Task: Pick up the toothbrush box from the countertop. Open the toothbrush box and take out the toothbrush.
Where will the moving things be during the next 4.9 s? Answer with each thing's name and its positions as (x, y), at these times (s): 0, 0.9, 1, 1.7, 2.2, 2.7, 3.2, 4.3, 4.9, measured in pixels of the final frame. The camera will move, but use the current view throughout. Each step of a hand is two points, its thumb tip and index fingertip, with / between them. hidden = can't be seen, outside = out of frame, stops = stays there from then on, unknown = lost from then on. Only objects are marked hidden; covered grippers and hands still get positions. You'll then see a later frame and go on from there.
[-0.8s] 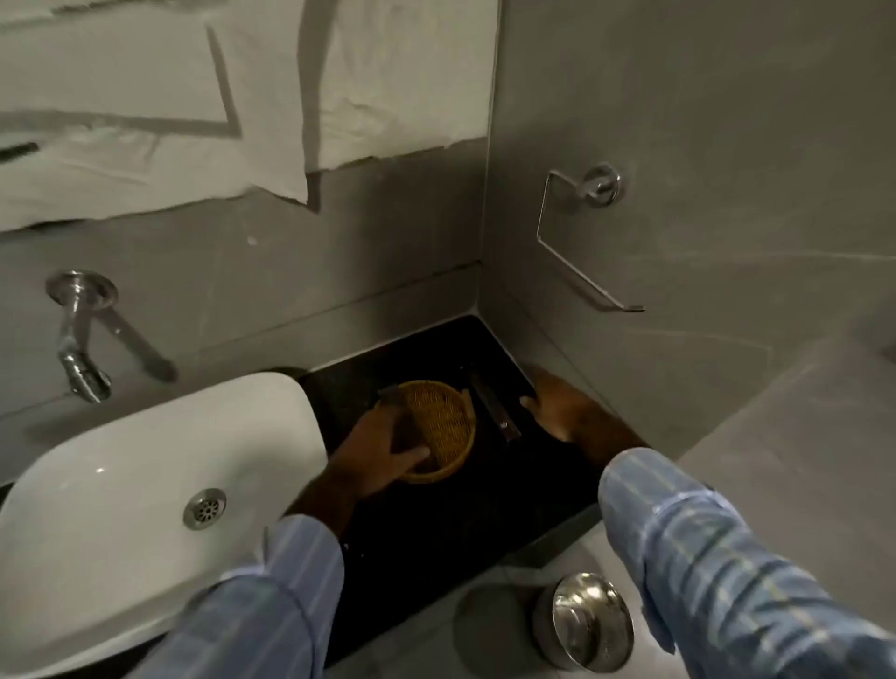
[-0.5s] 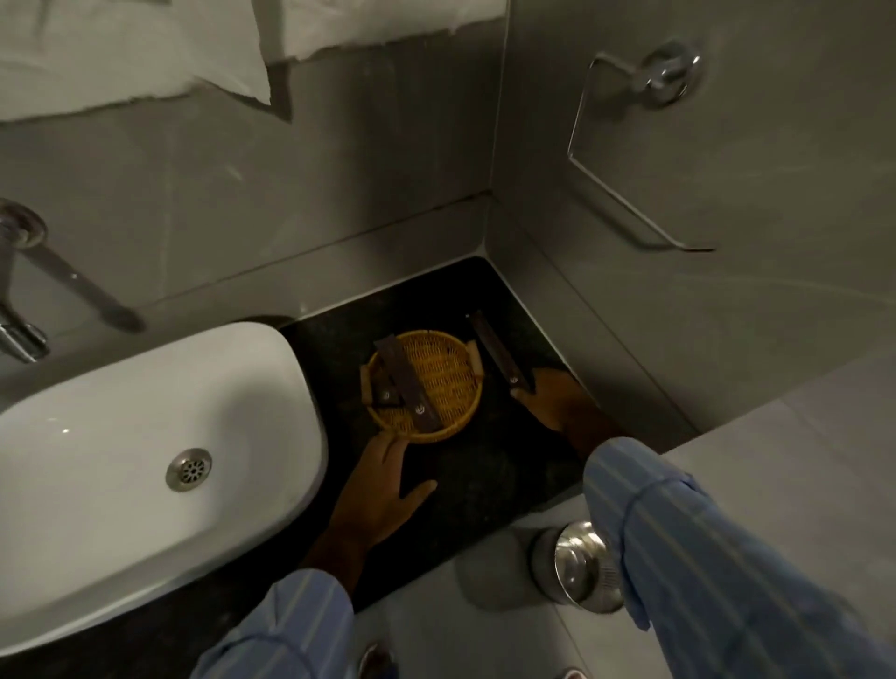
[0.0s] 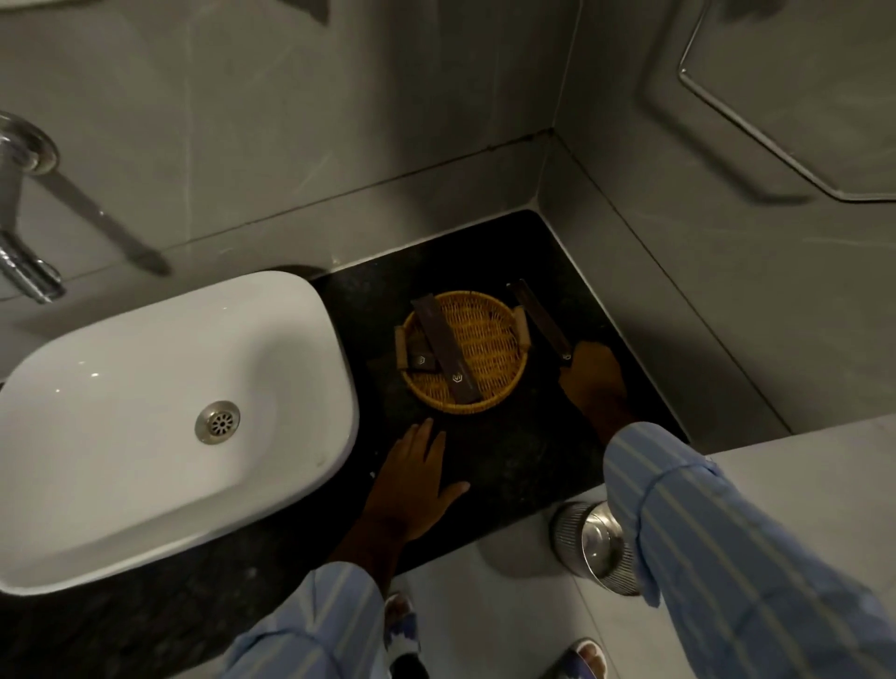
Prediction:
long dark brown toothbrush box: (543, 321) (604, 200) (596, 194) (680, 128) (661, 122) (694, 35) outside outside outside
small red and blue toothpaste tube: hidden hidden hidden hidden hidden hidden hidden (708, 38) (593, 149)
left hand: (467, 478)/(439, 428) (560, 164)/(522, 127) (576, 90)/(553, 92) outside outside outside (497, 27)/outside (758, 20)/(733, 17) (610, 158)/(594, 130)
right hand: (568, 367)/(578, 362) (655, 295)/(664, 271) (658, 296)/(665, 266) (800, 290)/(825, 235) (795, 275)/(815, 207) (788, 34)/(715, 114) outside unknown

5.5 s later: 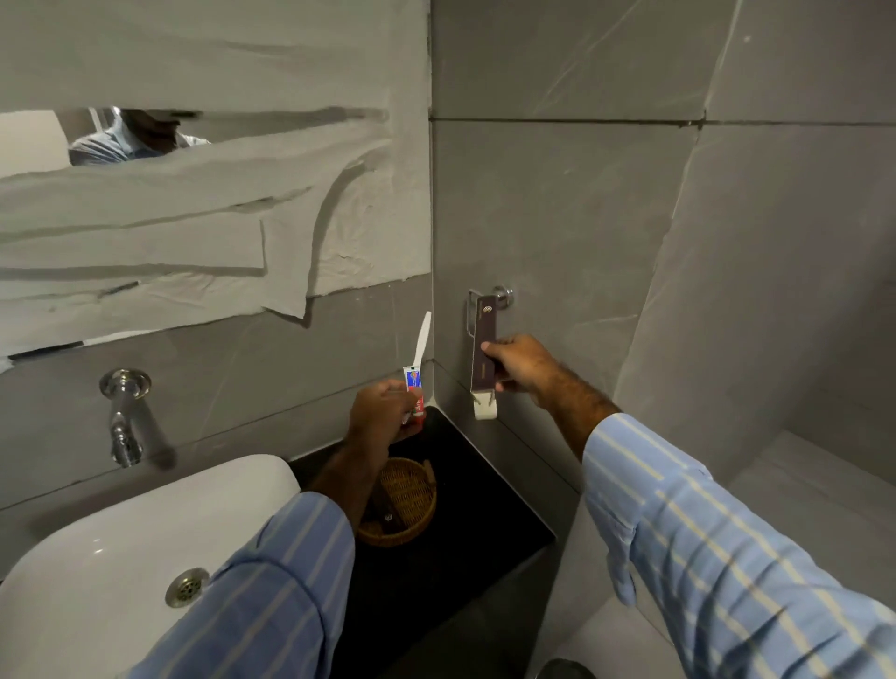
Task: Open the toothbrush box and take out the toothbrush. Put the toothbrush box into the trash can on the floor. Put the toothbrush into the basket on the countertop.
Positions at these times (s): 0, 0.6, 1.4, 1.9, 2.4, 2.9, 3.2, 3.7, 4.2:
long dark brown toothbrush box: (484, 347) (523, 559) outside outside outside outside outside hidden hidden
white toothbrush: (417, 364) (490, 520) (565, 629) (558, 602) (490, 517) (439, 478) (425, 460) (412, 460) (413, 469)
small red and blue toothpaste tube: (414, 392) (490, 547) (558, 660) (539, 617) (469, 504) (395, 443) (385, 440) (388, 458) (391, 463)
left hand: (420, 399)/(419, 397) (495, 549)/(491, 546) (562, 662)/(556, 656) (547, 623)/(543, 614) (471, 507)/(472, 499) (398, 446)/(390, 434) (384, 439)/(383, 433) (390, 456)/(387, 450) (390, 453)/(387, 449)
right hand: (486, 351)/(484, 365) (532, 541)/(532, 551) (615, 671)/outside (574, 570)/(572, 569) (486, 512)/(474, 499) (439, 472)/(434, 422) (433, 434)/(429, 419) (415, 439)/(409, 431) (414, 452)/(411, 440)

